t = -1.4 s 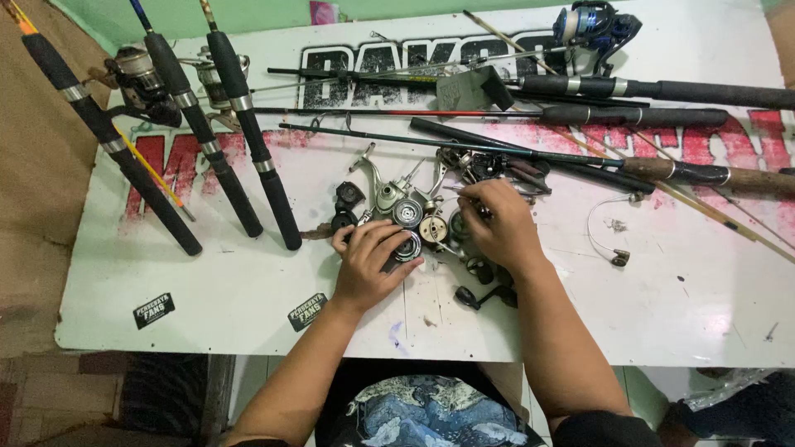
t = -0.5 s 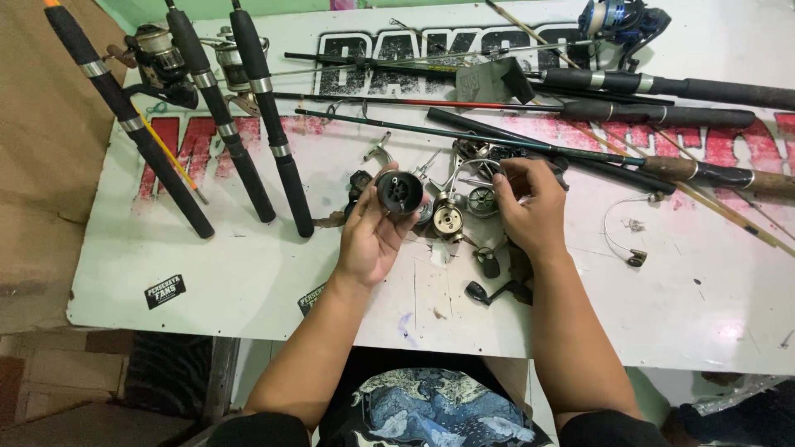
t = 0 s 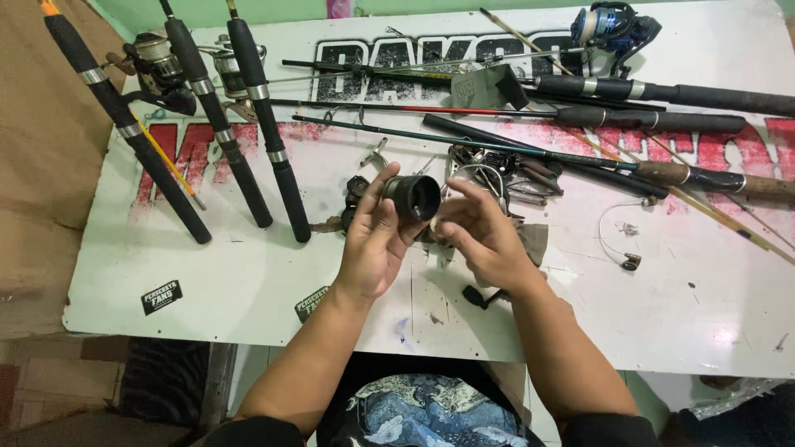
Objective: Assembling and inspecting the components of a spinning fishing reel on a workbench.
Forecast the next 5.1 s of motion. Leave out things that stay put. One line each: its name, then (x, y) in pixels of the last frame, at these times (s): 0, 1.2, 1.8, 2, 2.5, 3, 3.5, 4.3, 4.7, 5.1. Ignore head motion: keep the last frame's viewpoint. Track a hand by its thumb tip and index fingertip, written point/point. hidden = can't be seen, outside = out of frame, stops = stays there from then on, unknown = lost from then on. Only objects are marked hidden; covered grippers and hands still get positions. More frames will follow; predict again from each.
dark reel spool: (412, 199) (411, 260) (401, 241) (395, 233) (447, 222) (471, 228) (442, 245) (437, 244) stops
left hand: (383, 200)/(393, 165) (391, 267)/(395, 233) (401, 258)/(392, 225) (392, 246)/(382, 221) (426, 223)/(439, 199) (452, 221)/(474, 199) (423, 231)/(440, 220) (425, 226)/(422, 223) (424, 233)/(421, 225) (435, 249)/(423, 228)
right hand: (447, 234)/(452, 189) (431, 291)/(438, 288) (410, 281)/(413, 278) (397, 273)/(403, 270) (468, 237)/(464, 237) (494, 219)/(491, 215) (466, 242)/(458, 235) (460, 242)/(458, 231) stops

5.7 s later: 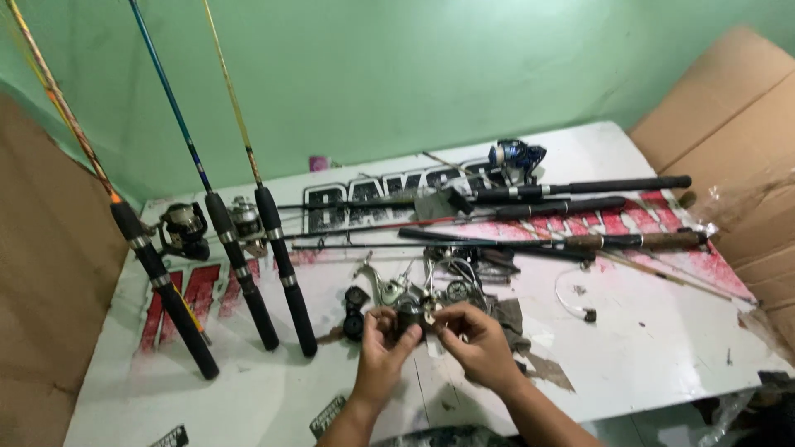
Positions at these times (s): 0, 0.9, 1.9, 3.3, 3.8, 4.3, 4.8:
dark reel spool: (411, 322) (412, 306) (421, 305) (444, 277) stops
left hand: (415, 330)/(400, 316) (414, 325)/(405, 293) (414, 329)/(406, 294) unknown
right hand: (440, 331)/(437, 318) (425, 333)/(426, 283) (429, 323)/(425, 285) (522, 285)/(525, 262) (516, 282)/(517, 265) (523, 279)/(522, 259) (544, 285)/(545, 258)

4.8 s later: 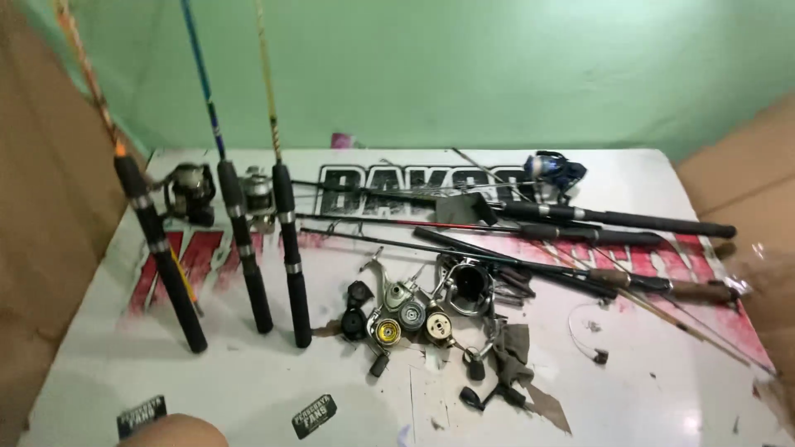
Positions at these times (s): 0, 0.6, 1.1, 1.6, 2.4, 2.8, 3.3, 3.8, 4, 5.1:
dark reel spool: (467, 284) (467, 284) (481, 277) (483, 279) (489, 280) (465, 272) (489, 244) (484, 276) (472, 283) hidden
silver reel rotor with bail wire: (465, 303) (465, 303) (465, 303) (469, 291) (470, 289) (451, 306) (457, 285) (431, 257) (428, 255) (477, 291)
left hand: (120, 357)/(131, 338) (394, 373)/(399, 349) (452, 315)/(453, 310) (444, 298)/(444, 290) (452, 303)/(449, 278) (457, 303)/(444, 258) (446, 279)/(441, 255) (413, 257)/(411, 242) (403, 252)/(409, 244) (443, 312)/(446, 290)
right hand: (583, 310)/(593, 281) (673, 371)/(709, 309) (476, 308)/(483, 267) (477, 302)/(484, 289) (483, 301)/(489, 288) (470, 296)/(476, 280) (496, 268)/(493, 250) (485, 296)/(495, 288) (473, 308)/(478, 295) (471, 317)/(485, 269)

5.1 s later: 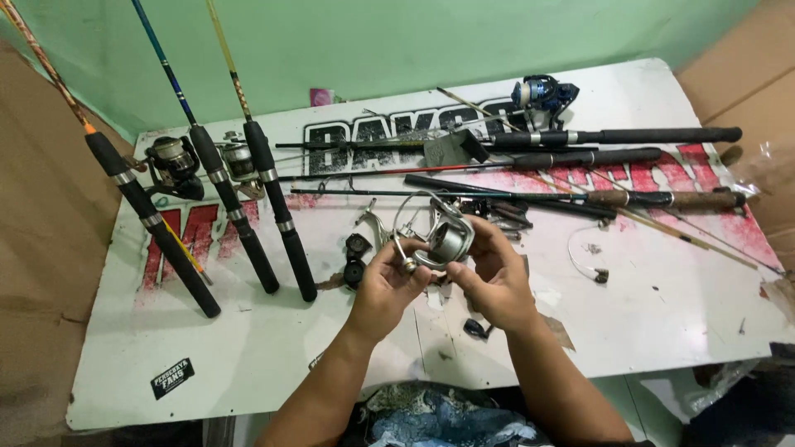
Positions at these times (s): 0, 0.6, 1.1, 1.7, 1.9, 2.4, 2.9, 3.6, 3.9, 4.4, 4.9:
dark reel spool: hidden (465, 267) (465, 267) (460, 260) (454, 253) (452, 241) (455, 240) (448, 249) stops
silver reel rotor with bail wire: (443, 240) (437, 295) (401, 315) (357, 268) (361, 255) (370, 246) (382, 253) (386, 245) (398, 227) (400, 232) (360, 231)
left hand: (422, 269)/(425, 249) (429, 319)/(438, 287) (399, 330)/(404, 292) (363, 281)/(365, 262) (370, 262)/(367, 243) (380, 253)/(371, 226) (397, 262)/(392, 233) (381, 246)/(387, 238) (388, 240)/(386, 221) (398, 249)/(390, 222) (370, 245)/(351, 220)
right hand: (450, 270)/(460, 221) (439, 332)/(455, 275) (456, 351)/(470, 314) (467, 265)/(471, 249) (457, 235)/(462, 219) (436, 250)/(442, 220) (437, 247)/(446, 216) (421, 241)/(412, 218) (433, 232)/(426, 221) (448, 225)/(445, 216) (445, 216)/(446, 201)

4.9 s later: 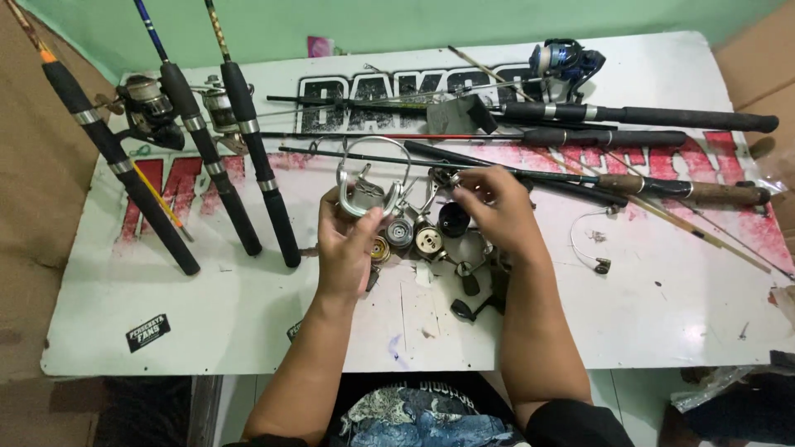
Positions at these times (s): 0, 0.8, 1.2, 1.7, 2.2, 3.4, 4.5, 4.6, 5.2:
dark reel spool: (453, 220) (467, 185) (467, 197) (468, 205) (457, 225) (422, 221) (455, 215) (453, 211) (459, 204)
silver reel rotor with bail wire: (369, 196) (382, 207) (398, 205) (407, 210) (366, 199) (411, 209) (354, 212) stops
left hand: (377, 212)/(360, 183) (402, 225)/(361, 184) (414, 226)/(368, 174) (416, 234)/(393, 180) (368, 213)/(356, 178) (416, 243)/(401, 198) (354, 220)/(338, 210) (355, 222)/(339, 212) (362, 216)/(345, 186)
right hand: (462, 188)/(465, 172) (485, 188)/(479, 158) (484, 205)/(476, 166) (487, 202)/(474, 167) (460, 238)/(449, 204) (429, 242)/(434, 191) (457, 234)/(439, 205) (453, 232)/(436, 207) (423, 257)/(421, 232)

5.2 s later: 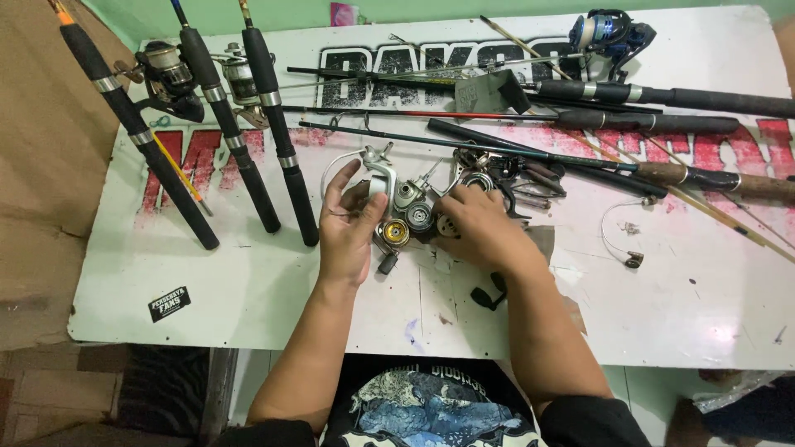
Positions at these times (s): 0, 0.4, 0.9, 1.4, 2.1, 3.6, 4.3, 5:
silver reel rotor with bail wire: (371, 190) (384, 187) (399, 186) (399, 186) (410, 191) (385, 189) (372, 202) (423, 200)
gold reel rotor: (448, 225) (450, 228) (482, 178) (487, 181) (462, 196) (473, 181) (453, 235) hidden
left hand: (378, 198)/(361, 166) (374, 192)/(372, 159) (388, 194)/(387, 164) (382, 191)/(388, 162) (415, 207)/(409, 174) (395, 203)/(380, 178) (381, 216)/(364, 196) (426, 229)/(405, 182)
right hand: (438, 242)/(438, 216) (450, 241)/(442, 206) (488, 198)/(492, 155) (495, 197)/(490, 165) (459, 214)/(472, 174) (473, 198)/(482, 156) (456, 254)/(470, 233) (419, 218)/(422, 179)

